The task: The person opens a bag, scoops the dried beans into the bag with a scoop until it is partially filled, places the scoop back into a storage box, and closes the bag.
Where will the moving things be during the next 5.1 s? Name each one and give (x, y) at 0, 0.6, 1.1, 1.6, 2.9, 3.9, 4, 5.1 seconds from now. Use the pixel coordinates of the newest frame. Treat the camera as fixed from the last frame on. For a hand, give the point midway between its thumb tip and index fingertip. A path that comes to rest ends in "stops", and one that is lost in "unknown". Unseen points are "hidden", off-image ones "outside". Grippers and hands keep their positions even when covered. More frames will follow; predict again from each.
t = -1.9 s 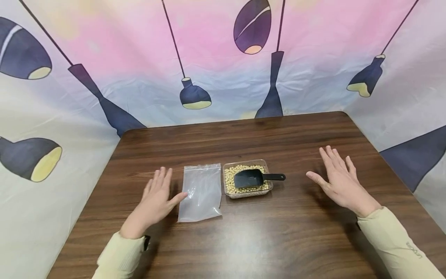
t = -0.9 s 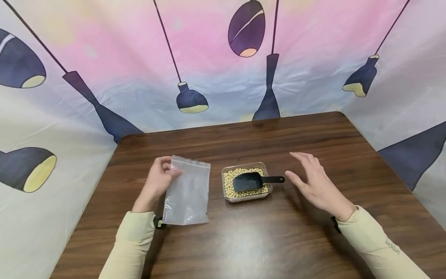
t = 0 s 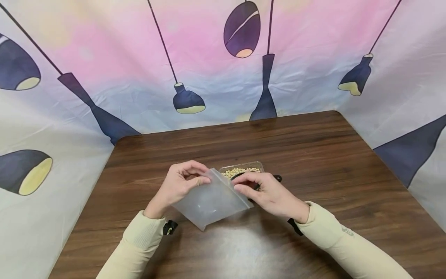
clear plastic zip bag: (211, 199) (217, 202) (226, 205) (228, 201) (223, 184) stops
left hand: (203, 177) (211, 176) (228, 193) (230, 192) (204, 177) (220, 176) (221, 175) (223, 181)
right hand: (228, 188) (227, 193) (224, 188) (228, 188) (230, 173) (217, 174) (218, 176) (214, 196)

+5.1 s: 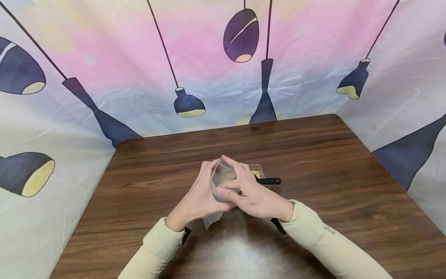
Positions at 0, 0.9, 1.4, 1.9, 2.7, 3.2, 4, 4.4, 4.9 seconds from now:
clear plastic zip bag: (220, 184) (213, 187) (218, 189) (207, 186) (204, 186) (204, 186) stops
black plastic scoop: (266, 181) (266, 181) (266, 181) (266, 181) (264, 172) (259, 177) (258, 173) (261, 159) (240, 151)
left hand: (222, 183) (217, 179) (224, 185) (208, 175) (203, 175) (205, 175) (205, 173) (205, 173) (209, 172)
right hand: (214, 197) (214, 182) (216, 166) (276, 170) (277, 160) (273, 165) (277, 168) (281, 154) (264, 142)

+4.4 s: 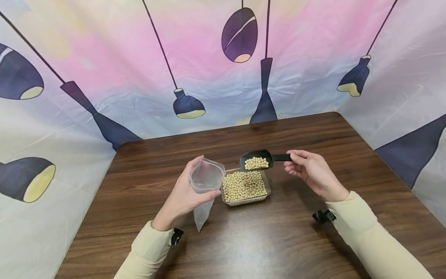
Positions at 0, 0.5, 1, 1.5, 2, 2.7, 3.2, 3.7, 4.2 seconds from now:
black plastic scoop: (261, 160) (239, 153) (231, 157) (232, 157) (264, 175) (259, 180) (260, 172) (257, 151) (230, 155)
right hand: (282, 154) (264, 143) (253, 142) (253, 144) (269, 159) (275, 169) (280, 164) (280, 142) (256, 140)

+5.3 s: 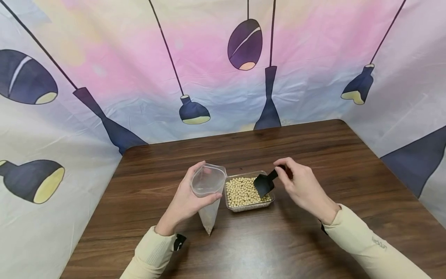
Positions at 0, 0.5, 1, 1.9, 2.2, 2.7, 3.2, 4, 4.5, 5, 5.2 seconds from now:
black plastic scoop: (266, 182) (263, 185) (262, 185) (259, 150) (240, 152) (235, 156) (242, 157) (264, 184) (263, 183) (268, 169) (265, 161)
right hand: (271, 167) (276, 173) (280, 178) (284, 144) (268, 141) (259, 142) (263, 146) (276, 174) (282, 175) (288, 163) (287, 154)

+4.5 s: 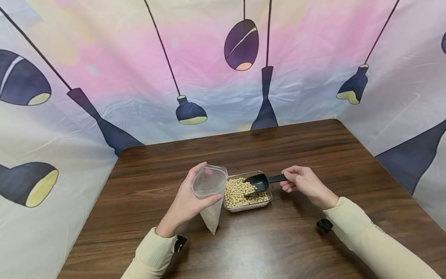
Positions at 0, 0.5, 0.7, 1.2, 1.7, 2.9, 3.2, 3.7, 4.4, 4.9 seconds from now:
black plastic scoop: (261, 183) (265, 169) (263, 161) (238, 155) (233, 155) (260, 185) (257, 187) (262, 175) (241, 154) (232, 151)
right hand: (279, 175) (285, 163) (284, 154) (264, 143) (255, 142) (274, 175) (274, 179) (282, 171) (267, 147) (258, 138)

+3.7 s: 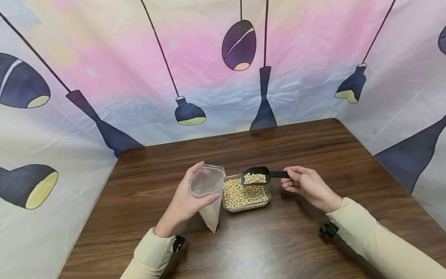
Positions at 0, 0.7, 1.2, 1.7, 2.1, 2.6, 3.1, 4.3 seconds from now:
black plastic scoop: (261, 175) (239, 154) (230, 151) (231, 151) (241, 146) (263, 182) (258, 186) (252, 151)
right hand: (281, 171) (265, 146) (256, 137) (254, 136) (260, 140) (269, 169) (272, 177) (276, 145)

